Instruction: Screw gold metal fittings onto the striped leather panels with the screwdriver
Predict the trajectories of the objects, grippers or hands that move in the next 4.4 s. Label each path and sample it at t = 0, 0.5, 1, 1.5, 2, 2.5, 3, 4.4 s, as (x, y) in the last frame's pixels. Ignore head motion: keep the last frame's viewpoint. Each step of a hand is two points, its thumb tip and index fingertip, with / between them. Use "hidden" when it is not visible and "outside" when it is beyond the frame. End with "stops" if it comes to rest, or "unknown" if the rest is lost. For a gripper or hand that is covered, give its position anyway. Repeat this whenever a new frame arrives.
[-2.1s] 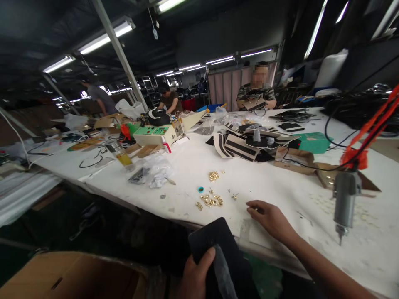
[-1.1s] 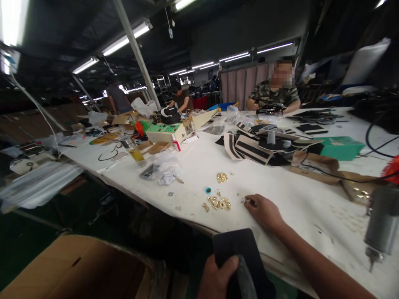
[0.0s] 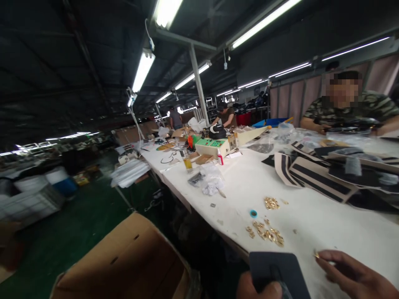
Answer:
black leather panel with striped back and wrapped handle: (304, 294) (304, 279) (322, 297) outside outside outside outside outside
gold metal ring fitting: (318, 265) (334, 297) outside outside outside hidden hidden hidden

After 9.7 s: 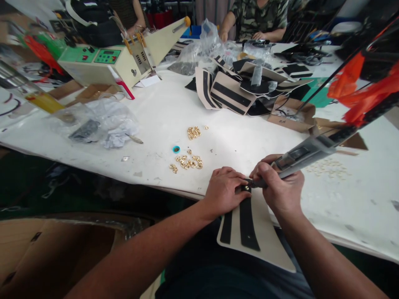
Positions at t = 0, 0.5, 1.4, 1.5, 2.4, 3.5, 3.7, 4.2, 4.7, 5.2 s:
black leather panel with striped back and wrapped handle: (251, 227) (252, 228) (253, 227) (251, 226) (243, 209) (258, 228) (251, 249) (202, 241) (202, 243) (248, 267)
grey electric screwdriver: (297, 159) (292, 159) (284, 162) (284, 165) (353, 176) (336, 168) stops
gold metal ring fitting: hidden hidden hidden hidden hidden hidden hidden (198, 166) (198, 166) (242, 243)
small oval gold backing plate: (247, 189) (247, 188) (247, 189) (246, 189) (245, 187) (251, 264) outside (195, 264) (194, 268) hidden
right hand: (257, 165)/(264, 173) (251, 167)/(256, 176) (247, 171)/(253, 176) (247, 173)/(253, 176) (350, 185)/(354, 175) (245, 298)/(251, 243) (287, 241)/(277, 232) (211, 168)/(207, 165) (203, 165)/(200, 167) (245, 246)/(245, 250)

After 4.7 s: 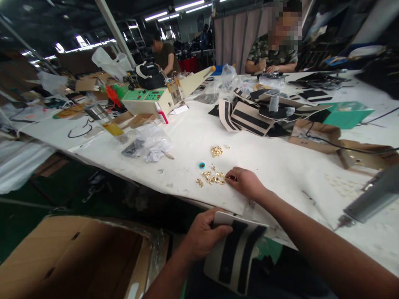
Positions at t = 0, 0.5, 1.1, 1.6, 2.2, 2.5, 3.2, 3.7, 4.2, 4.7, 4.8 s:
black leather panel with striped back and wrapped handle: (234, 251) (283, 277) outside outside (271, 259) (268, 248) (262, 231) (256, 224) (256, 219) (253, 224) (254, 224)
gold metal ring fitting: (223, 180) (274, 253) (306, 284) (301, 277) hidden hidden hidden hidden hidden hidden hidden
small oval gold backing plate: (228, 273) hidden hidden hidden (267, 291) (266, 259) (258, 242) (247, 231) (246, 232) (249, 238) (249, 237)
left hand: (235, 229)/(232, 229) (260, 262)/(270, 269) (284, 286)/(303, 295) (285, 282)/(307, 290) (271, 224)/(270, 218) (264, 207)/(262, 201) (260, 203)/(258, 193) (260, 197)/(264, 194) (258, 196)/(262, 194) (260, 199)/(263, 196) (260, 199)/(263, 196)
right hand: (228, 180)/(225, 181) (278, 255)/(278, 262) (312, 292)/(304, 297) (302, 280)/(301, 284) (282, 223)/(283, 231) (272, 203)/(277, 211) (268, 202)/(273, 207) (267, 196)/(273, 191) outside/(398, 207) (389, 202)/(386, 207) (393, 203)/(389, 208)

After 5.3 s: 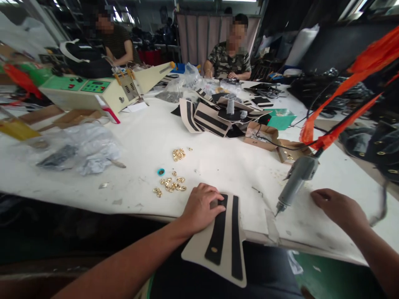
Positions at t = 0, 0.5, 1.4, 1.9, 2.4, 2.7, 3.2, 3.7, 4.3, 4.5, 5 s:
black leather panel with striped back and wrapped handle: (219, 238) (221, 236) (224, 240) (223, 237) (222, 237) (224, 240) (225, 245) (225, 246) stops
grey electric screwdriver: (295, 182) (295, 182) (295, 182) (295, 182) (296, 180) (282, 177) (253, 174) (252, 174) (247, 176) (245, 176) (246, 180)
small oval gold backing plate: (214, 249) (217, 249) (221, 250) (219, 249) (218, 248) (220, 250) (221, 254) (221, 255) (221, 256) stops
small oval gold backing plate: hidden (246, 211) (223, 203) stops
right hand: (313, 193)/(314, 196) (250, 213)/(252, 218) (223, 203)/(226, 208) (233, 200)/(233, 203) (283, 177)/(287, 180) (259, 176)/(266, 174) (223, 180)/(231, 181) (223, 182)/(229, 183) (219, 190)/(224, 189) stops

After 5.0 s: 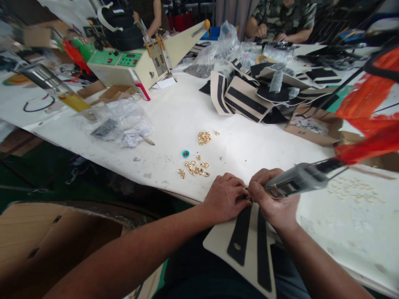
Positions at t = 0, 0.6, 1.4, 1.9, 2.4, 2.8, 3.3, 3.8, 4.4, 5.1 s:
black leather panel with striped back and wrapped handle: (243, 239) (238, 222) (267, 184) (266, 213) (253, 205) (255, 210) (252, 210) (254, 211) (257, 216) (270, 231)
grey electric screwdriver: (294, 182) (347, 187) (342, 188) stops
gold metal ring fitting: hidden hidden hidden (260, 236) (253, 224) (253, 228) (253, 233) (253, 234) (252, 236) hidden
gold metal ring fitting: hidden hidden (265, 177) hidden hidden hidden hidden hidden (256, 176) (277, 213)
small oval gold backing plate: (237, 247) (229, 233) hidden hidden hidden hidden hidden hidden hidden hidden
left hand: (251, 200)/(248, 196) (249, 201)/(251, 195) (245, 176)/(250, 178) (261, 203)/(259, 195) (255, 198)/(248, 203) (258, 201)/(250, 206) (254, 200)/(245, 207) (252, 200)/(246, 208) (254, 207)/(253, 205) (269, 227)/(269, 224)
right hand: (251, 185)/(261, 187) (339, 175)/(321, 175) (299, 225)/(284, 223) (294, 216)/(300, 198) (256, 228)/(255, 226) (254, 233)/(250, 227) (255, 235)/(250, 228) (253, 235)/(245, 230) (276, 239)/(284, 222) (309, 250)/(318, 230)

